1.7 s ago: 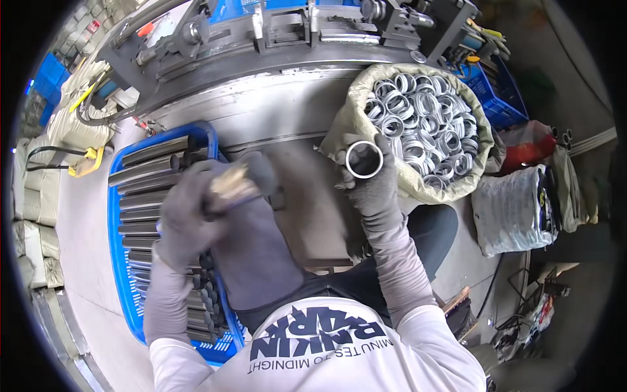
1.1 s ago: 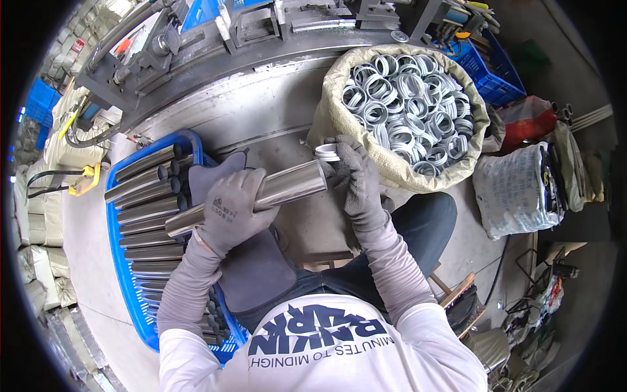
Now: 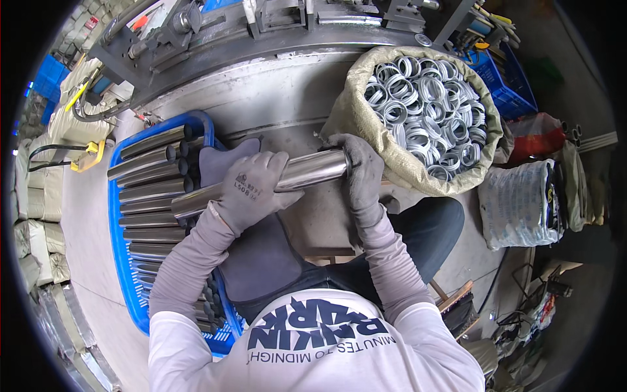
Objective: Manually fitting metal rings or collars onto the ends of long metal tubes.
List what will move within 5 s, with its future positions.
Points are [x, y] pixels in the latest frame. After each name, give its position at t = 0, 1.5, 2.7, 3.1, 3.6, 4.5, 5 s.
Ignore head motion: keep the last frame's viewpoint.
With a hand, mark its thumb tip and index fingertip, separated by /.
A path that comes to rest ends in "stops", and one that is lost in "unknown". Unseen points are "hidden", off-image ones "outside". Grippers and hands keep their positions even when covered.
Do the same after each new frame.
shiny steel tube: [261, 183] [159, 138] [273, 184] [273, 182] [275, 184] [254, 164] outside
silver threaded ring: [347, 161] [254, 179] [184, 211] [183, 210] [184, 209] [168, 198] [176, 18]
silver threaded ring: hidden hidden [374, 151] [379, 158] [368, 167] [344, 139] outside
left hand: [293, 195]/[285, 159] [160, 133]/[162, 104] [278, 196]/[276, 164] [280, 196]/[279, 163] [282, 196]/[282, 167] [247, 186]/[250, 143] outside
right hand: [353, 142]/[333, 144] [398, 127]/[414, 106] [386, 147]/[377, 138] [376, 155]/[372, 145] [378, 153]/[352, 138] [407, 125]/[408, 109] [423, 139]/[424, 128]

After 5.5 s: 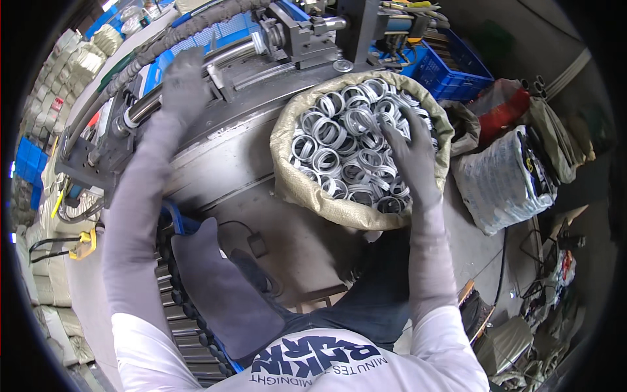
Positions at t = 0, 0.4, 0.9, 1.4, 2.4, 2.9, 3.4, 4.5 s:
silver threaded ring: hidden [426, 89] [435, 165] [434, 226] hidden hidden [453, 228] [296, 261]
woven sack of rings: [361, 149] [359, 147] [357, 144] [371, 148] [369, 142] [358, 135] [372, 159] [359, 153]
left hand: [214, 84]/[210, 56] [323, 206]/[329, 203] [318, 217]/[328, 190] [344, 240]/[352, 204] [343, 212]/[360, 199] [361, 189]/[362, 178] [353, 235]/[358, 206] [159, 261]/[152, 247]
right hand: [381, 128]/[398, 108] [355, 139]/[353, 114] [355, 169]/[353, 152] [472, 184]/[471, 177] [404, 243]/[405, 238] [420, 172]/[414, 168] [440, 225]/[451, 184] [314, 242]/[298, 211]

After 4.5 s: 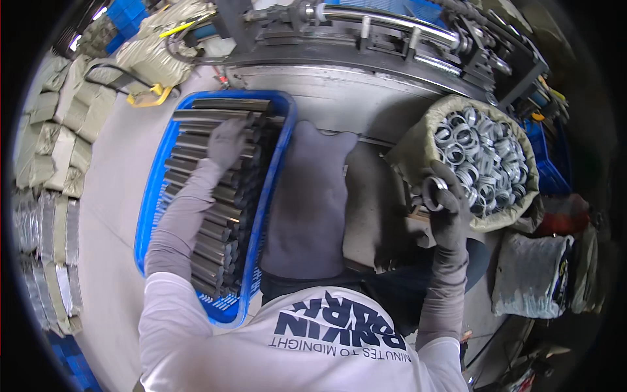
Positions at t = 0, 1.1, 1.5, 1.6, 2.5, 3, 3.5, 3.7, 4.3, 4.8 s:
shiny steel tube: [223, 137] [333, 176] [334, 173] [332, 172] [304, 103] [348, 173] [349, 170] [348, 171] [353, 170] [354, 172]
silver threaded ring: [435, 193] [425, 181] [418, 174] [416, 173] [396, 169] [268, 163] [270, 163] [270, 163] [276, 162] [275, 161]
silver threaded ring: hidden hidden hidden hidden hidden hidden hidden [477, 176] [468, 180] [430, 174]
left hand: [249, 138]/[253, 123] [349, 188]/[364, 155] [359, 191]/[363, 161] [361, 191]/[361, 163] [291, 89]/[300, 73] [356, 184]/[361, 159] stops
right hand: [443, 192]/[435, 168] [438, 165]/[412, 162] [412, 167]/[405, 161] [417, 167]/[406, 161] [458, 156]/[464, 145] [488, 166]/[490, 164] [489, 164]/[490, 164] [479, 170]/[482, 167] [488, 173]/[468, 160] [436, 171]/[428, 151]

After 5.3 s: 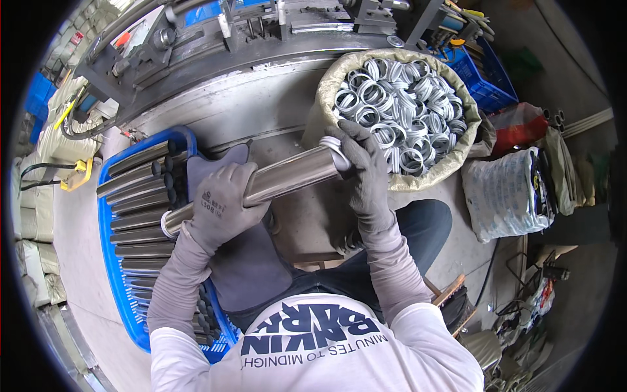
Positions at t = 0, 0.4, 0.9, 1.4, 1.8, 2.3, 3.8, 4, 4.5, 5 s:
shiny steel tube: [252, 189] [251, 193] [256, 194] [233, 128] outside [234, 5] [234, 13] stops
shiny steel tube: hidden hidden hidden hidden hidden hidden [235, 209] [242, 201] [248, 197] [255, 189]
silver threaded ring: [167, 224] [166, 223] [165, 224] [139, 166] [165, 30] [158, 42] [178, 31] stops
silver threaded ring: [335, 153] [338, 166] [328, 169] [343, 104] outside outside outside stops
silver threaded ring: hidden hidden hidden hidden [403, 121] [407, 118] [309, 155] [317, 158] [333, 173] [333, 174]
left hand: [264, 200]/[256, 171] [267, 201]/[258, 175] [268, 199]/[259, 178] [233, 144]/[234, 105] [251, 11]/outside [249, 24]/[250, 2] [249, 217]/[252, 176] [264, 208]/[269, 168] [279, 206]/[271, 171] [288, 210]/[273, 172]
right hand: [349, 137]/[342, 127] [342, 151]/[321, 148] [330, 148]/[316, 149] [397, 165]/[405, 155] [400, 127]/[404, 127] [407, 132]/[411, 122] [325, 142]/[314, 140] [325, 154]/[323, 146] [338, 157]/[318, 153] [338, 154]/[321, 152]

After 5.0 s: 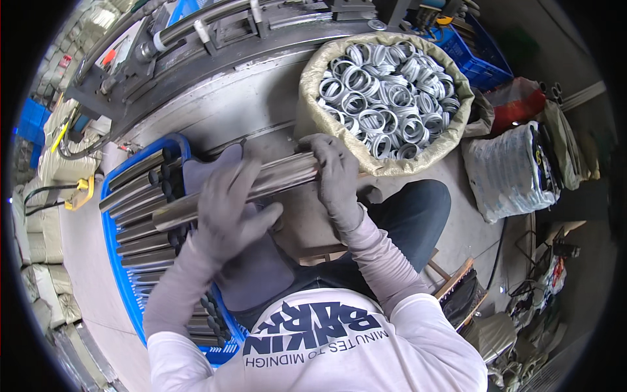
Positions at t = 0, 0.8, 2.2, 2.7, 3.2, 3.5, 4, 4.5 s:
shiny steel tube: [241, 188] [233, 199] [237, 190] [226, 182] [233, 177] [239, 154] [224, 1] [223, 7]
silver threaded ring: [319, 165] [138, 231] [154, 220] [149, 233] [161, 225] [156, 200] [138, 43] [149, 45]
silver threaded ring: hidden hidden [333, 163] [304, 140] [308, 135] [322, 121] outside outside
left hand: [276, 206]/[256, 169] [266, 202]/[258, 171] [267, 198]/[254, 177] [217, 205]/[213, 166] [219, 208]/[217, 167] [224, 186]/[222, 145] [220, 17]/outside [214, 15]/outside
right hand: [321, 144]/[305, 144] [361, 127]/[358, 104] [332, 140]/[315, 142] [371, 136]/[381, 117] [382, 135]/[385, 115] [379, 126]/[384, 99] [411, 121]/[387, 107] [422, 119]/[395, 110]

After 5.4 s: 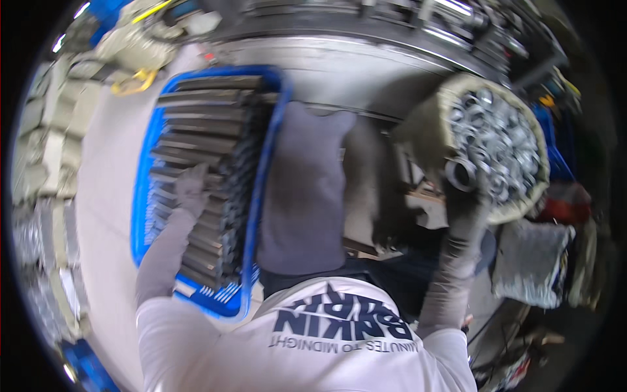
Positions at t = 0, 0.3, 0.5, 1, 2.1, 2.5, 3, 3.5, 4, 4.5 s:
shiny steel tube: [193, 191] [289, 161] [323, 164] [331, 163] [375, 70] [363, 157] [363, 168] [361, 166] [361, 166] [346, 161]
silver threaded ring: [460, 174] [415, 158] [407, 153] [413, 168] [310, 164] [264, 165] [265, 161] [260, 159] [257, 158] [245, 166]
silver threaded ring: hidden hidden hidden hidden hidden hidden [459, 153] [450, 178] [438, 176] [421, 163]
left hand: [203, 190]/[204, 166] [317, 173]/[327, 132] [360, 179]/[372, 145] [377, 182]/[374, 153] [357, 124]/[359, 82] [366, 174]/[373, 143] [367, 184]/[377, 153] [367, 181]/[379, 151] [367, 180]/[370, 156] [334, 180]/[346, 144]
right hand: [484, 171]/[469, 152] [431, 153]/[415, 136] [408, 167]/[412, 141] [423, 158]/[410, 144] [489, 155]/[511, 142] [492, 159]/[519, 140] [456, 162]/[471, 137] [452, 163]/[440, 149] [447, 159]/[435, 153] [483, 176]/[511, 166]

